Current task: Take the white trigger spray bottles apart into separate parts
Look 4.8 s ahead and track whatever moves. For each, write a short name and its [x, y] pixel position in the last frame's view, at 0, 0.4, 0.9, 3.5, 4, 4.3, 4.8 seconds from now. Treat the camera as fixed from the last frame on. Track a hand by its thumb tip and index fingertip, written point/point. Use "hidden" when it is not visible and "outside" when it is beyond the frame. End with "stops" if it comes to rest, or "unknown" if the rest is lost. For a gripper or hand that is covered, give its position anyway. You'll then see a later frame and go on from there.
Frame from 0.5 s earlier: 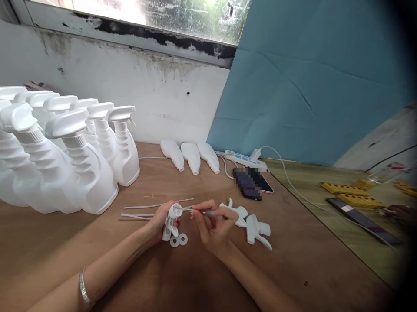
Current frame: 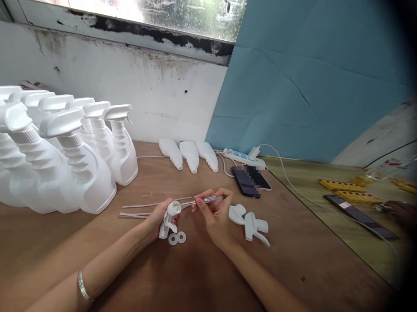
clear-handled screwdriver: [203, 200] [204, 202] [205, 203] [200, 227] stops
white trigger spray head: [169, 218] [168, 217] [168, 218] [231, 228] stops
white plastic bottle: [90, 179] [90, 179] [90, 179] [90, 179] [90, 179] [85, 176] [178, 186]
white trigger spray head: [65, 126] [65, 126] [65, 126] [65, 126] [65, 126] [85, 110] [233, 158]
white ring gasket: [175, 208] [174, 208] [173, 208] hidden [176, 232] stops
left hand: [176, 201]/[176, 210] [175, 202]/[175, 210] [175, 202]/[175, 211] [216, 201]/[212, 197] [157, 194]/[161, 192] [154, 197]/[155, 192] [161, 199]/[152, 182]
right hand: [200, 198]/[216, 198] [199, 200]/[217, 200] [200, 201]/[218, 201] [192, 205]/[195, 200] [78, 163]/[107, 145] [69, 129]/[82, 134] [221, 148]/[222, 153]

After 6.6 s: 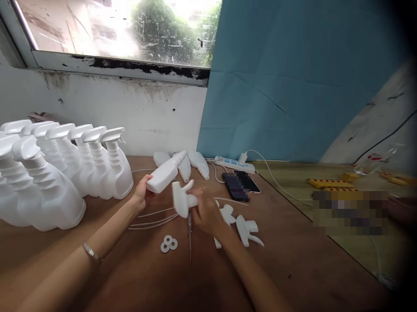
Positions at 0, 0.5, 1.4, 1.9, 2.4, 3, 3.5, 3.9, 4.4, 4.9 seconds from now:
clear-handled screwdriver: [190, 234] [190, 234] [190, 234] [190, 234] [190, 234] [190, 234] [188, 232] [176, 201] [160, 223] [168, 208]
white plastic bottle: [166, 173] [182, 157] stops
white trigger spray head: [183, 199] [168, 212] [163, 208] [149, 205] [120, 200] [144, 194] [157, 223] [155, 221] stops
thin white dip tube: [231, 201] [216, 202] [202, 209] [190, 208] [183, 192] [166, 210] [131, 217] stops
left hand: [153, 177]/[156, 180] [173, 147]/[169, 147] [167, 219]/[170, 207] [162, 206]/[155, 209] [130, 209]/[117, 210] [145, 184]/[150, 187] [166, 208]/[167, 217] [163, 206]/[163, 215] stops
right hand: [196, 206]/[188, 195] [180, 212]/[172, 200] [175, 214]/[171, 214] [166, 212]/[162, 204] [158, 210]/[158, 218] [133, 228]/[136, 228] [187, 217]/[192, 220] [191, 199]/[197, 198] [169, 225]/[171, 228] [175, 211]/[181, 205]

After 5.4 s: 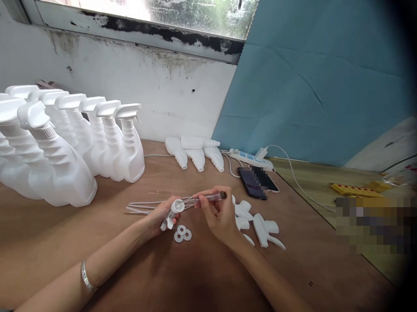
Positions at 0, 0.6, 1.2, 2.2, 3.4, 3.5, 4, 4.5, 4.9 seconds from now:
clear-handled screwdriver: [206, 198] [210, 198] [204, 199] [196, 208] hidden hidden [199, 222] [190, 223] [204, 217]
white trigger spray head: [173, 212] [174, 215] [174, 216] [172, 204] [226, 190] [230, 193] [231, 197] stops
white ring gasket: [179, 205] [179, 209] [181, 215] [186, 231] stops
left hand: [179, 197]/[180, 208] [184, 200]/[180, 212] [186, 203]/[181, 212] [178, 193]/[179, 194] [227, 196]/[224, 187] [228, 200]/[227, 190] [209, 194]/[212, 180] [134, 159]/[123, 143] [139, 165]/[127, 152]
right hand: [201, 201]/[210, 195] [209, 197]/[217, 194] [206, 191]/[211, 193] [188, 208]/[195, 207] [186, 218]/[186, 217] [187, 218]/[186, 215] [185, 219]/[185, 213] [192, 217]/[188, 215] [207, 208]/[202, 206]

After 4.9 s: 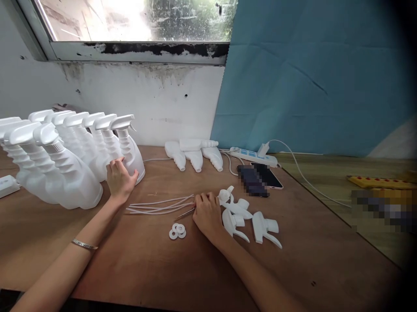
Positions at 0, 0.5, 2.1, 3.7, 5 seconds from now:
white plastic bottle: [132, 159] [138, 160] [165, 195] [167, 186] [162, 175]
white trigger spray head: [123, 123] [131, 124] hidden [221, 188] [175, 250]
left hand: [136, 170]/[124, 158] [145, 168]/[132, 160] [146, 178]/[145, 171] [146, 190]/[136, 160] [150, 171]/[153, 182]

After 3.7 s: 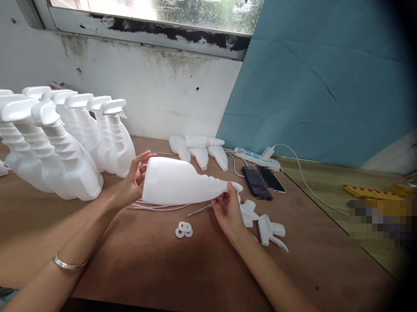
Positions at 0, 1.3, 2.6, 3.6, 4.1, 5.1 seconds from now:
white plastic bottle: [179, 183] [168, 170] [195, 174] stops
white trigger spray head: [235, 188] [194, 252] [180, 202] [170, 204] [169, 206] [130, 171]
thin white dip tube: hidden [226, 190] [233, 209] [221, 207] [218, 205] [185, 193]
left hand: [157, 185]/[149, 152] [156, 165]/[158, 176] [180, 205]/[189, 197] [182, 211]/[175, 203] [185, 218]/[180, 209] [131, 162]/[134, 174]
right hand: [227, 182]/[226, 186] [193, 235]/[194, 243] [188, 216]/[186, 209] [188, 214]/[182, 205] [189, 214]/[182, 209] [165, 200]/[154, 194]

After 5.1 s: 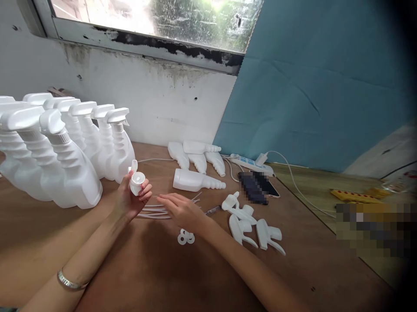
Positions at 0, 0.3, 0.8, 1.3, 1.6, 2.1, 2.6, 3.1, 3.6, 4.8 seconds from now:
clear-handled screwdriver: [211, 211] [202, 215] [200, 212] [198, 219] [200, 224] [198, 224] [201, 219] [201, 219] [204, 212] [204, 211]
white trigger spray head: [136, 179] [147, 181] [161, 193] [166, 199] [168, 200] [169, 201] [172, 205] [173, 208] [170, 211] [175, 208]
white ring gasket: [139, 178] [153, 180] [164, 194] [170, 199] [170, 201] [171, 202] [174, 206] [173, 211] [171, 212] [180, 227]
left hand: [137, 169]/[139, 182] [150, 179]/[154, 180] [162, 186]/[167, 191] [168, 192]/[171, 198] [170, 193]/[172, 201] [171, 194]/[171, 205] [174, 196]/[170, 207] [177, 199]/[172, 211] [177, 201]/[178, 214] [183, 215]/[174, 211]
right hand: [169, 207]/[158, 201] [218, 211]/[209, 210] [209, 216]/[202, 212] [200, 222]/[197, 217] [200, 225]/[195, 220] [198, 227]/[194, 221] [201, 222]/[198, 218] [200, 223]/[198, 220] [205, 210]/[203, 210] [204, 206]/[208, 204]

